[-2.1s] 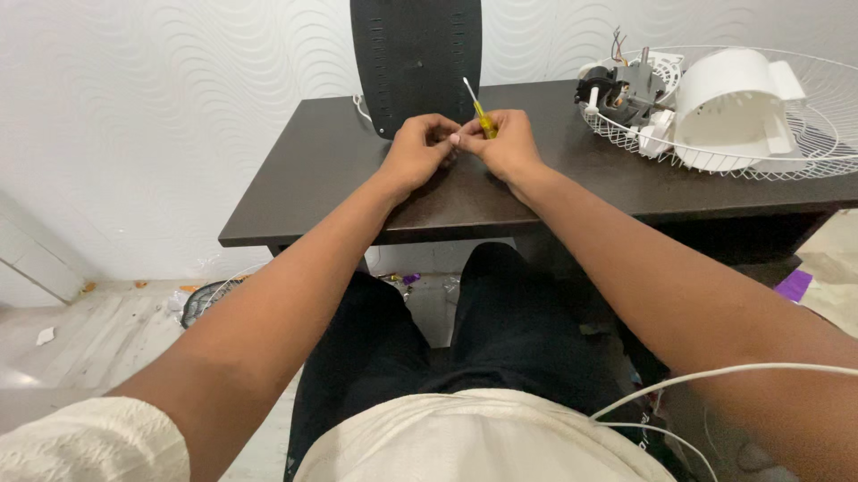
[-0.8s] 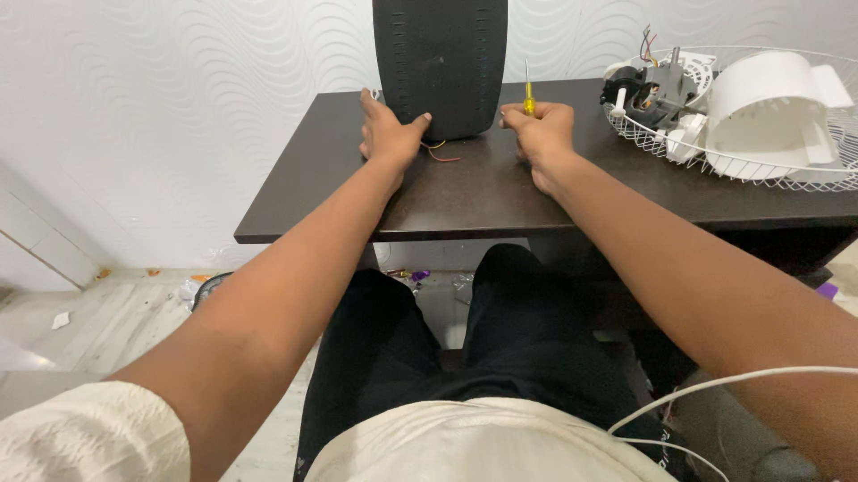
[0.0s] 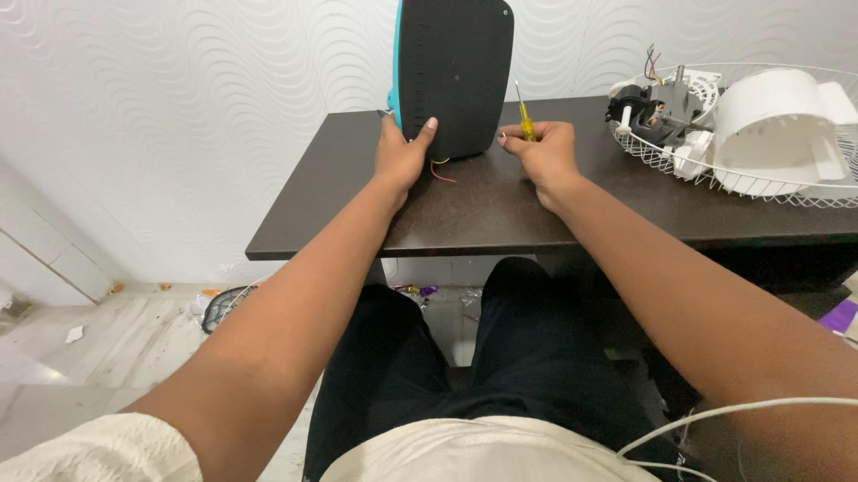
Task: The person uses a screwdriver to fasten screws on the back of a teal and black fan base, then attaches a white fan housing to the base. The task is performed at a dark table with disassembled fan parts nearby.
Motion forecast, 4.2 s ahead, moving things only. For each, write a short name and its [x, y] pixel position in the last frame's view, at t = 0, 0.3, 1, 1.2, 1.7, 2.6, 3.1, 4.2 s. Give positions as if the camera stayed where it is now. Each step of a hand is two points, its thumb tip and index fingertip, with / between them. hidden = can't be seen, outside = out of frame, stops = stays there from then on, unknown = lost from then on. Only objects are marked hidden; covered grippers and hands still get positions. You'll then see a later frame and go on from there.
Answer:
teal and black fan base: [452, 75] [456, 77] [450, 70] [451, 71] [457, 75] [471, 84] stops
yellow screwdriver: [526, 119] [525, 122] [526, 121] [525, 122] [522, 125] [508, 133] stops
left hand: [433, 122]/[395, 116] [431, 115]/[397, 111] [422, 108]/[407, 114] [424, 107]/[412, 113] [428, 109]/[413, 115] [438, 114]/[419, 118] [440, 115]/[422, 119] [446, 118]/[418, 113]
right hand: [501, 140]/[501, 136] [498, 144]/[500, 136] [501, 141]/[502, 135] [500, 145]/[503, 138] [497, 147]/[501, 144] [500, 156]/[503, 148] [498, 156]/[504, 150] [498, 160]/[510, 154]

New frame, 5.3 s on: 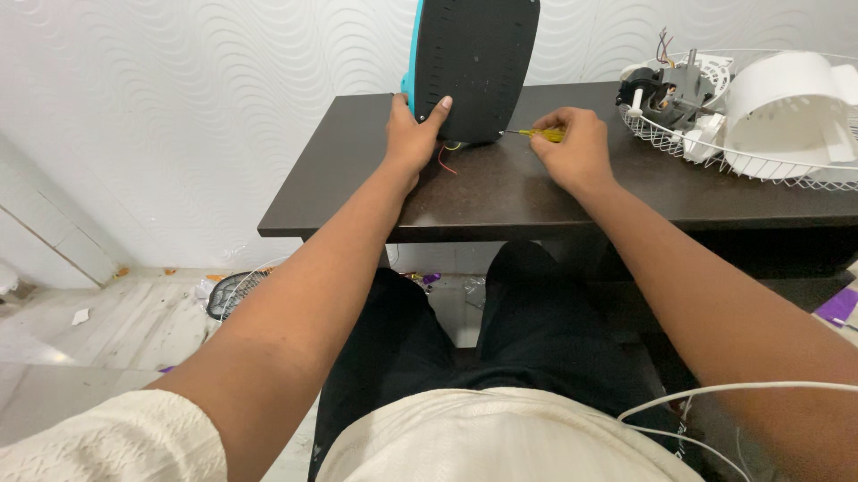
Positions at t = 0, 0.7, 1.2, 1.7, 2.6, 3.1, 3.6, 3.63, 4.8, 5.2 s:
yellow screwdriver: [539, 134] [532, 135] [533, 135] [532, 135] [524, 136] [521, 135] [522, 135] [522, 136] [529, 136] [528, 133]
left hand: [447, 100]/[409, 95] [449, 98]/[415, 93] [447, 99]/[413, 93] [449, 98]/[411, 91] [449, 96]/[419, 92] [449, 97]/[418, 93] [449, 96]/[415, 92] [450, 97]/[416, 93] [452, 99]/[442, 101] [453, 100]/[442, 106]
right hand: [537, 138]/[539, 128] [530, 141]/[547, 130] [528, 139]/[548, 131] [527, 140]/[547, 128] [524, 135]/[546, 143] [524, 137]/[545, 145] [525, 136]/[545, 142] [525, 136]/[545, 139] [531, 140]/[537, 132] [532, 123]/[541, 141]

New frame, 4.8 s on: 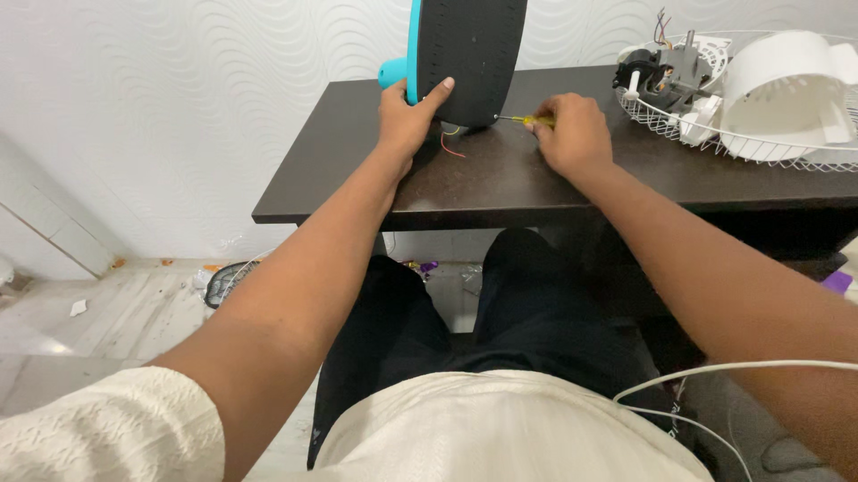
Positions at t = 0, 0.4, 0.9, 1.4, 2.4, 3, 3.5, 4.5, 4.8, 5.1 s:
teal and black fan base: [465, 48] [468, 51] [469, 51] [472, 48] [471, 46] [473, 44] [477, 47] stops
yellow screwdriver: [528, 120] [527, 118] [519, 112] [526, 116] [521, 115] [520, 117] [542, 100] [494, 127] stops
small silver screw: [496, 116] [498, 117] [498, 116] [499, 118] [498, 117] [498, 118] [509, 110] [523, 96] [522, 94] hidden
left hand: [450, 82]/[440, 85] [451, 83]/[440, 90] [452, 83]/[441, 89] [451, 82]/[443, 90] [450, 80]/[442, 89] [451, 80]/[445, 88] [450, 75]/[450, 99] [464, 87]/[450, 97] stops
right hand: [530, 125]/[537, 117] [532, 108]/[540, 126] [523, 112]/[540, 109] [527, 128]/[536, 117] [530, 127]/[526, 111] [520, 121]/[521, 114] [525, 104]/[531, 98] [486, 131]/[487, 123] [485, 128]/[486, 129] [490, 119]/[493, 126]

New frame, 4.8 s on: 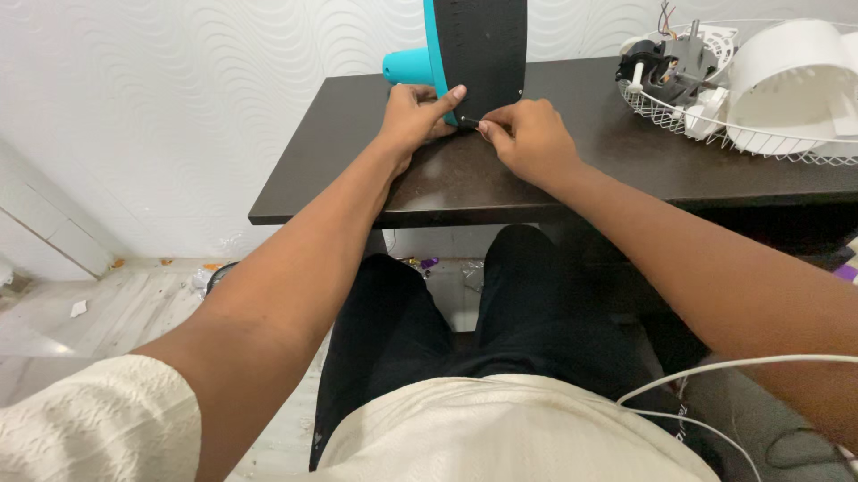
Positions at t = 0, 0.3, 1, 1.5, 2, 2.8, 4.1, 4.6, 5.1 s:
teal and black fan base: [476, 46] [481, 46] [472, 54] [474, 48] [483, 44] [491, 54] stops
yellow screwdriver: [484, 125] [487, 121] [498, 105] [513, 87] [503, 60] [485, 99] [478, 128] [483, 128] [490, 130]
small silver screw: [520, 91] hidden hidden hidden [563, 24] outside hidden hidden hidden
left hand: [463, 89]/[453, 100] [464, 88]/[451, 98] [443, 58]/[417, 105] [447, 70]/[432, 67] [483, 103]/[460, 86] [452, 109]/[449, 97] [452, 109]/[430, 101] stops
right hand: [483, 126]/[484, 127] [488, 117]/[491, 124] [507, 102]/[505, 117] [520, 96]/[514, 95] [502, 68]/[499, 61] [490, 108]/[489, 102] [482, 121]/[489, 136] [486, 138]/[493, 129] [482, 138]/[495, 125]

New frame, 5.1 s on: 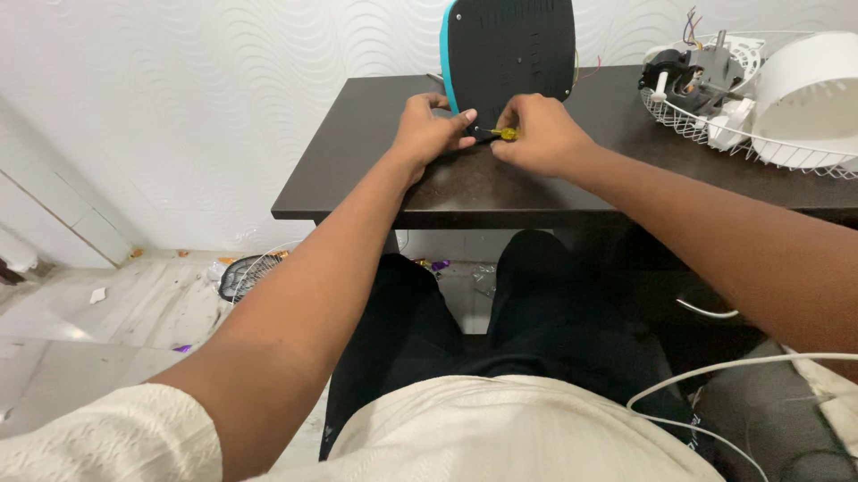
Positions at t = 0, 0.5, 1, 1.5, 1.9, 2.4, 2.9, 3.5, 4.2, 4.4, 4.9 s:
left hand: [470, 112]/[444, 102] [471, 115]/[448, 104] [470, 111]/[452, 107] [470, 112]/[454, 109] [470, 111]/[451, 108] [470, 111]/[452, 110] [469, 112]/[452, 109] [467, 111]/[452, 111] [468, 113]/[446, 109] [467, 118]/[444, 124] [487, 126]/[484, 139]
right hand: [496, 141]/[509, 128] [495, 128]/[505, 142] [498, 142]/[505, 134] [504, 136]/[509, 123] [496, 131]/[510, 137] [495, 131]/[512, 136] [500, 133]/[513, 132] [491, 132]/[508, 133] [501, 141]/[514, 140] [514, 143]/[522, 129] [509, 140]/[511, 130]

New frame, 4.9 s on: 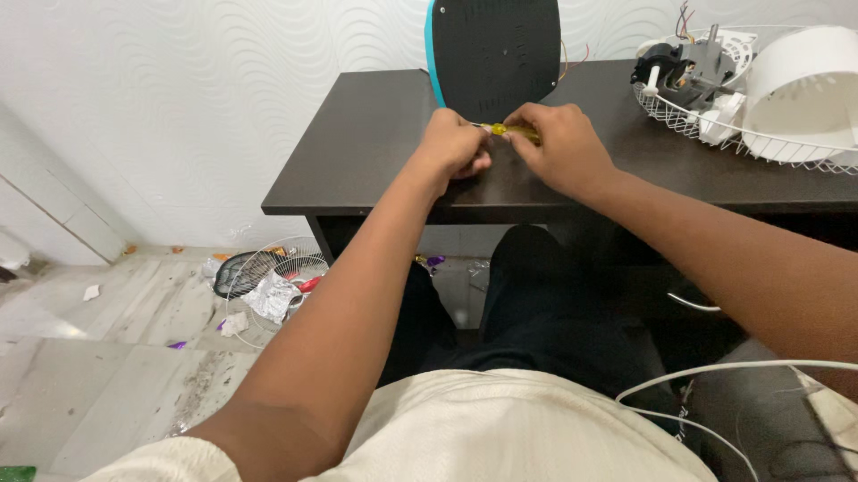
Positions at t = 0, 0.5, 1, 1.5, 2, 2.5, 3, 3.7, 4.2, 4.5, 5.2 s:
teal and black fan base: [495, 52] [490, 46] [486, 40] [492, 39] [492, 41] [491, 38] [480, 36] [473, 33] [458, 40] [468, 56] [487, 53]
yellow screwdriver: [504, 130] [498, 132] [501, 114] [498, 124] [499, 119] [496, 119] [478, 116] [515, 101] [506, 110] [514, 115] [499, 127]
small silver screw: hidden hidden hidden hidden hidden hidden outside [407, 45] [402, 85] [435, 125] [457, 124]
right hand: [505, 135]/[507, 125] [504, 140]/[501, 121] [507, 121]/[509, 104] [490, 128]/[497, 116] [489, 124]/[496, 114] [492, 128]/[492, 115] [481, 118]/[485, 117] [524, 97]/[525, 108] [509, 113]/[510, 111] [506, 119]/[507, 111] [488, 136]/[489, 123]

